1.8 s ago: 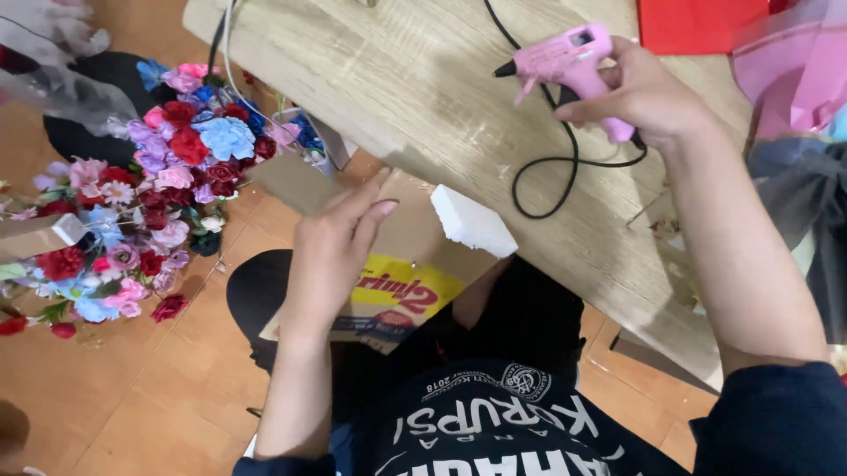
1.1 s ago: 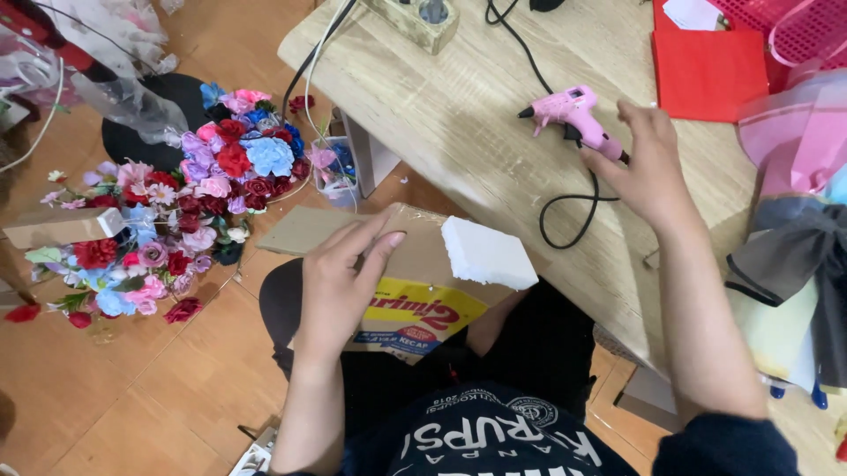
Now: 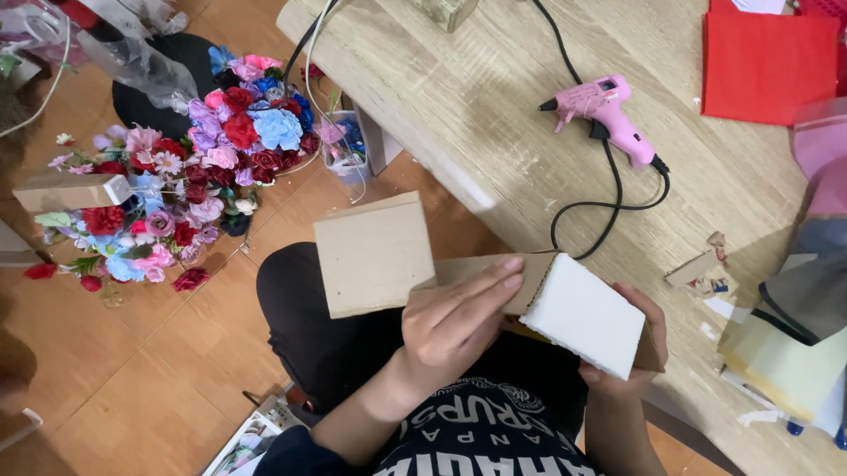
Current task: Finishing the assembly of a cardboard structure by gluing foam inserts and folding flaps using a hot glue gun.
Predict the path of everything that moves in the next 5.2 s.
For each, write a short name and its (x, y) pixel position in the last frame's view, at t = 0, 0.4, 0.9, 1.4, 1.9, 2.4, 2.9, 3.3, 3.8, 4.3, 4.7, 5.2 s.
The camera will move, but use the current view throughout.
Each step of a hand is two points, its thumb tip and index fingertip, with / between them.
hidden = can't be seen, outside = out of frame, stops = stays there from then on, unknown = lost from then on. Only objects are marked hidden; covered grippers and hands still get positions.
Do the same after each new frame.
folded cardboard box with white foam insert: (523, 294) (542, 300) (547, 296) (550, 301) (548, 322) (562, 325) (540, 330) (536, 330) (520, 314) (511, 291) (528, 273) (535, 304)
left hand: (511, 292)/(516, 277) (541, 296)/(543, 286) (547, 287)/(550, 279) (542, 327)/(558, 273) (560, 315)/(560, 290) (571, 372)/(584, 295) (562, 369)/(529, 316) (555, 356)/(527, 313) (548, 361)/(511, 302) (521, 295)/(490, 236) (172, 287)/(183, 292) (424, 287)/(456, 229)
right hand: (584, 372)/(627, 292) (587, 371)/(631, 297) (587, 361)/(632, 297) (582, 367)/(632, 308) (572, 375)/(627, 322) (597, 381)/(648, 319) (583, 393)/(613, 331) (564, 370)/(612, 327) (548, 367)/(599, 308) (520, 322)/(572, 269) (613, 259)/(630, 198) (611, 199)/(581, 150)

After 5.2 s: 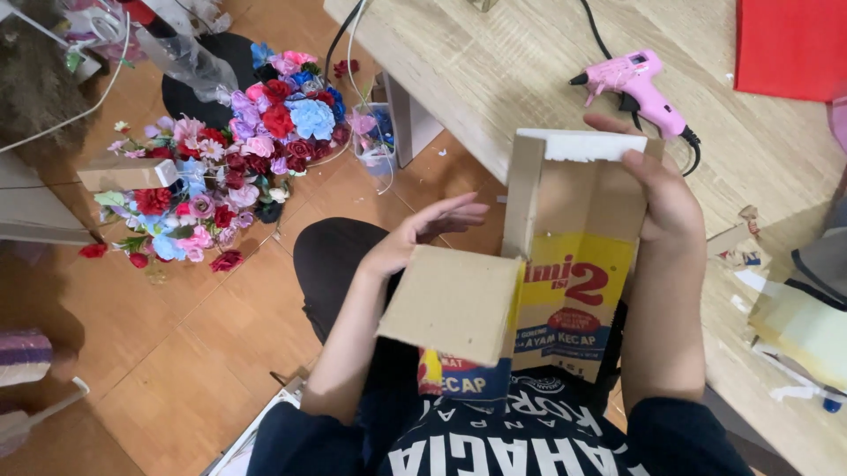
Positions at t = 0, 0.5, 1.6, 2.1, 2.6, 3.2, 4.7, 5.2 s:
folded cardboard box with white foam insert: (549, 271) (526, 261) (496, 234) (512, 229) (548, 223) (540, 237) (510, 253) (494, 231)
left hand: (441, 249)/(473, 198) (412, 219)/(456, 172) (435, 214)/(435, 164) (435, 206)/(420, 166) (477, 254)/(418, 195) (506, 302)/(400, 233) (413, 264)/(409, 170) (430, 206)/(435, 127)
right hand: (627, 162)/(597, 120) (573, 148)/(580, 114) (611, 163)/(669, 126) (414, 383)/(463, 323) (659, 301)/(642, 268) (709, 321)/(703, 289) (537, 252)/(580, 154) (512, 211)/(554, 177)

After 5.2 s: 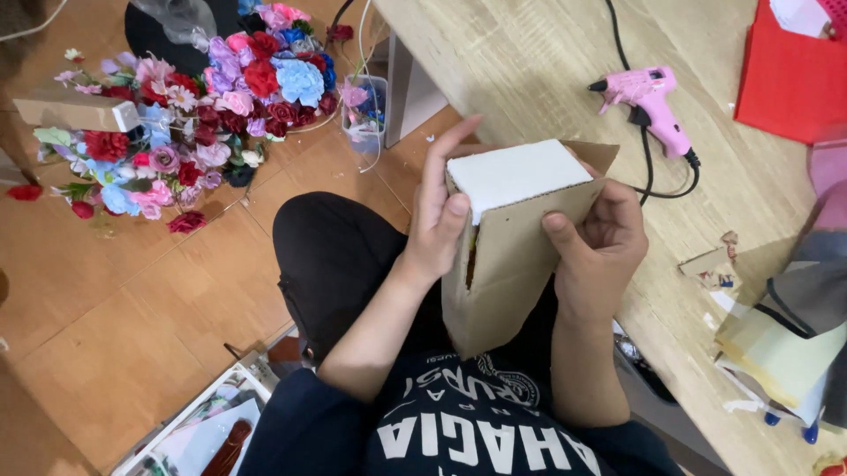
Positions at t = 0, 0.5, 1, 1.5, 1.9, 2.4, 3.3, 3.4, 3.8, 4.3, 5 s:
folded cardboard box with white foam insert: (519, 231) (547, 233) (539, 242) (538, 246) (522, 249) (529, 256) (524, 250) (526, 254) (537, 259) (514, 265) (490, 249)
left hand: (463, 200)/(471, 118) (528, 261)/(505, 151) (529, 284)/(482, 184) (496, 265)/(479, 183) (490, 269)/(457, 184) (495, 289)/(455, 189) (488, 275)/(471, 182) (481, 273)/(472, 179) (539, 281)/(492, 178) (507, 246)/(473, 174) (420, 133)/(461, 107)
right hand: (539, 214)/(583, 184) (561, 254)/(601, 238) (533, 264)/(589, 250) (529, 272)/(592, 257) (569, 284)/(572, 263) (590, 300)/(585, 298) (563, 281)/(572, 278) (562, 288)/(562, 276) (597, 261)/(578, 266) (574, 257)/(582, 242) (558, 232)/(583, 203)

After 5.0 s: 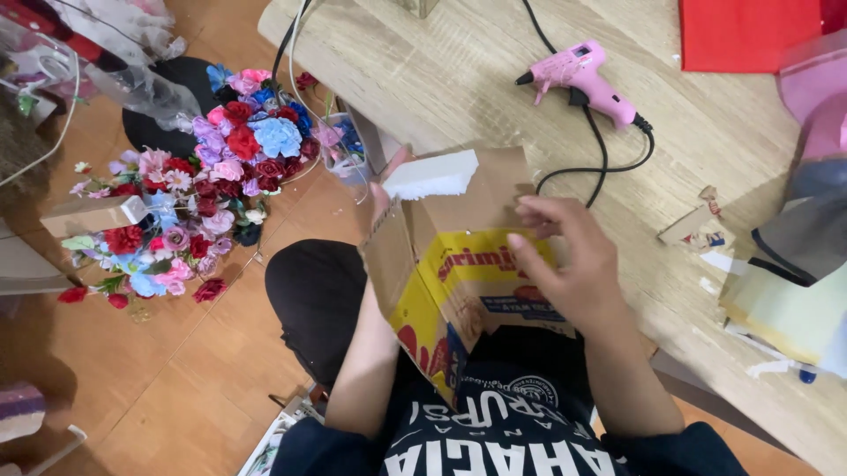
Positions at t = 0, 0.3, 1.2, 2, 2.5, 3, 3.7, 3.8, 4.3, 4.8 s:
pink hot glue gun: (578, 71) (578, 71) (585, 227) (533, 237) (524, 227) (520, 232) (503, 236) (511, 232) (509, 231) (484, 249)
folded cardboard box with white foam insert: (457, 258) (460, 254) (482, 252) (492, 267) (491, 266) (488, 262) (482, 266) (481, 265) (485, 265) (494, 225)
left hand: (358, 166)/(398, 128) (362, 180)/(416, 145) (437, 290)/(428, 253) (423, 291)/(435, 268) (417, 291)/(436, 252) (417, 290)/(433, 248) (422, 287)/(430, 241) stops
right hand: (509, 231)/(524, 199) (620, 126)/(630, 106) (552, 285)/(564, 233) (503, 248)/(506, 261) (485, 232)/(498, 233) (485, 246)/(500, 230) (461, 248)/(481, 240) (472, 246)/(492, 233) (468, 243)/(491, 234) (447, 262)/(470, 252)

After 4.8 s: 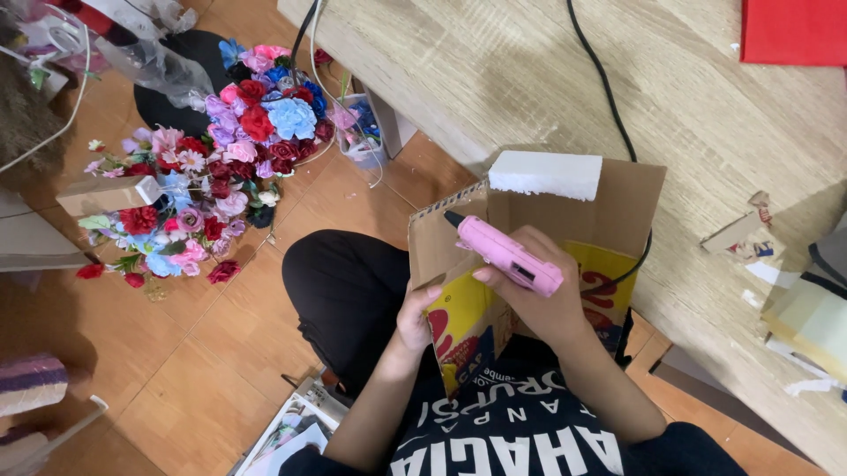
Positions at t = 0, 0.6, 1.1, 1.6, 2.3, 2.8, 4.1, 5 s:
pink hot glue gun: (507, 255) (517, 249) (499, 259) (492, 270) (490, 262) (692, 224) (675, 116) (668, 129)
folded cardboard box with white foam insert: (516, 227) (505, 277) (516, 230) (510, 234) (507, 233) (511, 267) (475, 249) (504, 232)
left hand: (438, 288)/(449, 244) (439, 290)/(452, 249) (445, 293)/(457, 255) (443, 292)/(457, 259) (443, 292)/(456, 256) (427, 287)/(448, 247) (376, 265)/(394, 248) (478, 265)/(400, 225)
right hand: (466, 268)/(491, 257) (479, 260)/(504, 256) (473, 264)/(485, 242) (458, 280)/(481, 271) (456, 277)/(479, 262) (665, 254)/(684, 220) (655, 166)/(705, 98) (437, 271)/(450, 249)

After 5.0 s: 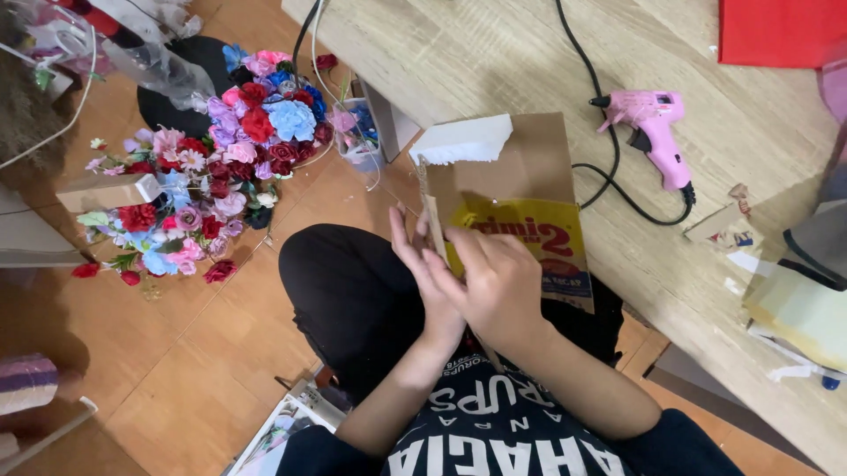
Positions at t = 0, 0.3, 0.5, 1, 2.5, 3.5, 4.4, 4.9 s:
folded cardboard box with white foam insert: (496, 218) (510, 230) (525, 232) (525, 239) (526, 245) (514, 255) (518, 264) (525, 264)
left hand: (471, 251)/(397, 215) (504, 314)/(396, 204) (486, 266)/(413, 176) (513, 255)/(455, 177) (530, 240)/(456, 153) (503, 298)/(438, 182) (504, 296)/(471, 201) (511, 287)/(476, 199)
right hand: (432, 253)/(445, 232) (515, 232)/(527, 242) (570, 216)/(564, 216) (561, 195)/(561, 189) (588, 239)/(575, 234) (578, 280)/(590, 257) (539, 315)/(591, 223) (528, 288)/(532, 236)

